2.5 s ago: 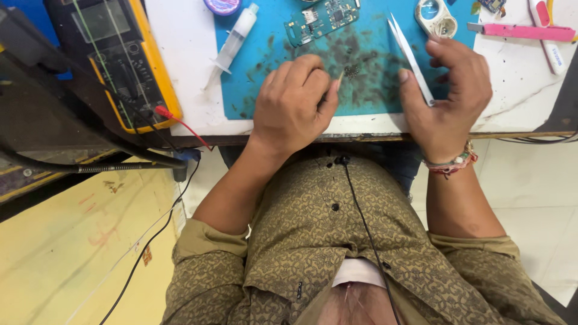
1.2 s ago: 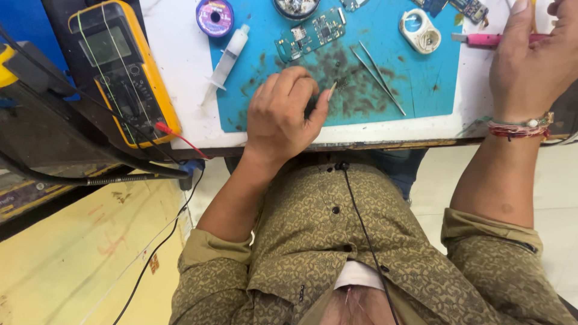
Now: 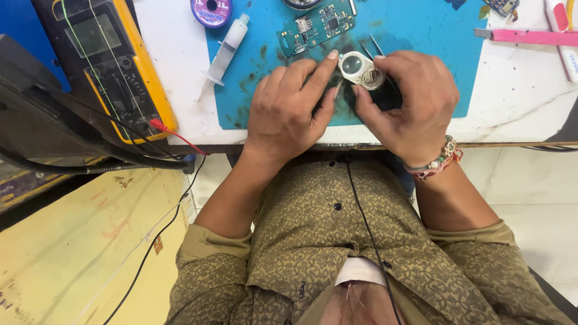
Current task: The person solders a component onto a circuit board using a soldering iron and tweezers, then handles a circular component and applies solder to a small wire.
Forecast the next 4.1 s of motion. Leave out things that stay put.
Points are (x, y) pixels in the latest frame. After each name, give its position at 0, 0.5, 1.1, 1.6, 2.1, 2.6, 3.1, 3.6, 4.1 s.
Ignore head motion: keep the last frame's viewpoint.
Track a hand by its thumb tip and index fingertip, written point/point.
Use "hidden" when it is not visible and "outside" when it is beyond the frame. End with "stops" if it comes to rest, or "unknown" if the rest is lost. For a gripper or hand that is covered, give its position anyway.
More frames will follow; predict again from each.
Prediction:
metal tweezers: (373, 46) (373, 46) (373, 46) (373, 46) (373, 46) (373, 46) (373, 46) (377, 58) (381, 70)
white magnifier loupe: (361, 70) (358, 72) (358, 73) (358, 73) (358, 72) (358, 71) (357, 71) (385, 54) (433, 34)
left hand: (333, 91)/(332, 51) (332, 90)/(332, 55) (332, 90)/(332, 57) (332, 92)/(332, 59) (333, 90)/(331, 58) (333, 91)/(331, 58) (333, 91)/(329, 59) (333, 93)/(328, 64) (333, 94)/(328, 70)
right hand: (362, 90)/(385, 69) (356, 88)/(378, 65) (356, 86)/(377, 64) (358, 87)/(378, 65) (356, 86)/(379, 66) (361, 87)/(379, 68) (360, 87)/(380, 68) (386, 73)/(410, 57) (390, 90)/(401, 80)

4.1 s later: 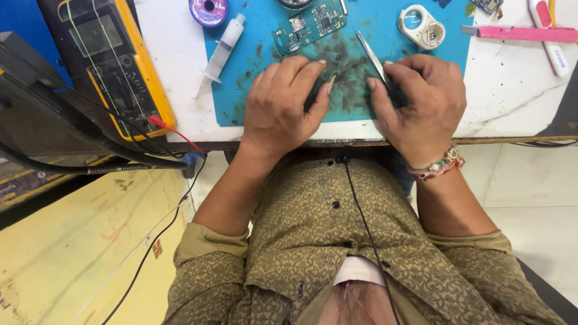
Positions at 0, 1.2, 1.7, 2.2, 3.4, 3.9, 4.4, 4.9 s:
metal tweezers: (374, 61) (389, 121) (415, 82) (404, 66) (376, 74) (399, 68) (402, 74) (341, 42)
small round tin of parts: (296, 2) (296, 2) (296, 2) (309, 2) (321, 55) (305, 38) outside hidden
left hand: (327, 86)/(322, 61) (343, 108)/(341, 89) (335, 89)/(318, 86) (329, 24)/outside (342, 69)/(296, 43) (333, 55)/(283, 17) (369, 70)/(375, 41) (368, 45)/(357, 30)
right hand: (383, 82)/(394, 71) (372, 117)/(375, 107) (407, 83)/(403, 73) (391, 66)/(399, 45) (362, 66)/(364, 56) (391, 58)/(394, 42) (386, 58)/(396, 41) (167, 53)/(133, 15)

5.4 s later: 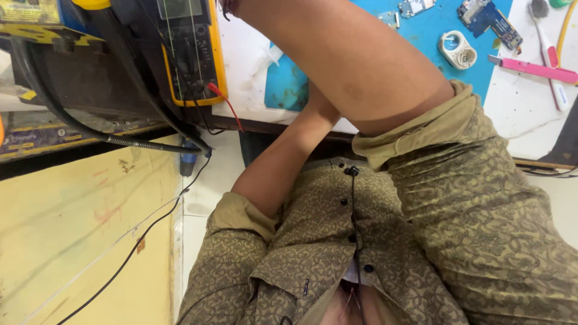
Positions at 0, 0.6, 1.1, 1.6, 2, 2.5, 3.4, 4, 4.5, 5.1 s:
metal tweezers: (329, 49) (311, 52) (304, 74) (298, 73) stops
soldering iron: hidden (549, 79) (395, 122) (385, 122) stops
left hand: (374, 64)/(368, 46) (347, 51)/(341, 47) (333, 65)/(325, 66) (327, 64)/(319, 66) stops

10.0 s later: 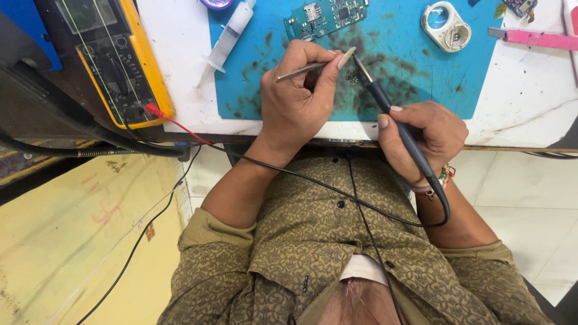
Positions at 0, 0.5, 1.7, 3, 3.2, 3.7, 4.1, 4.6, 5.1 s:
soldering iron: (397, 122) (398, 122) (409, 120) stops
right hand: (385, 114)/(397, 111) (386, 114)/(397, 111) (398, 113)/(411, 108) (393, 111)/(403, 110) stops

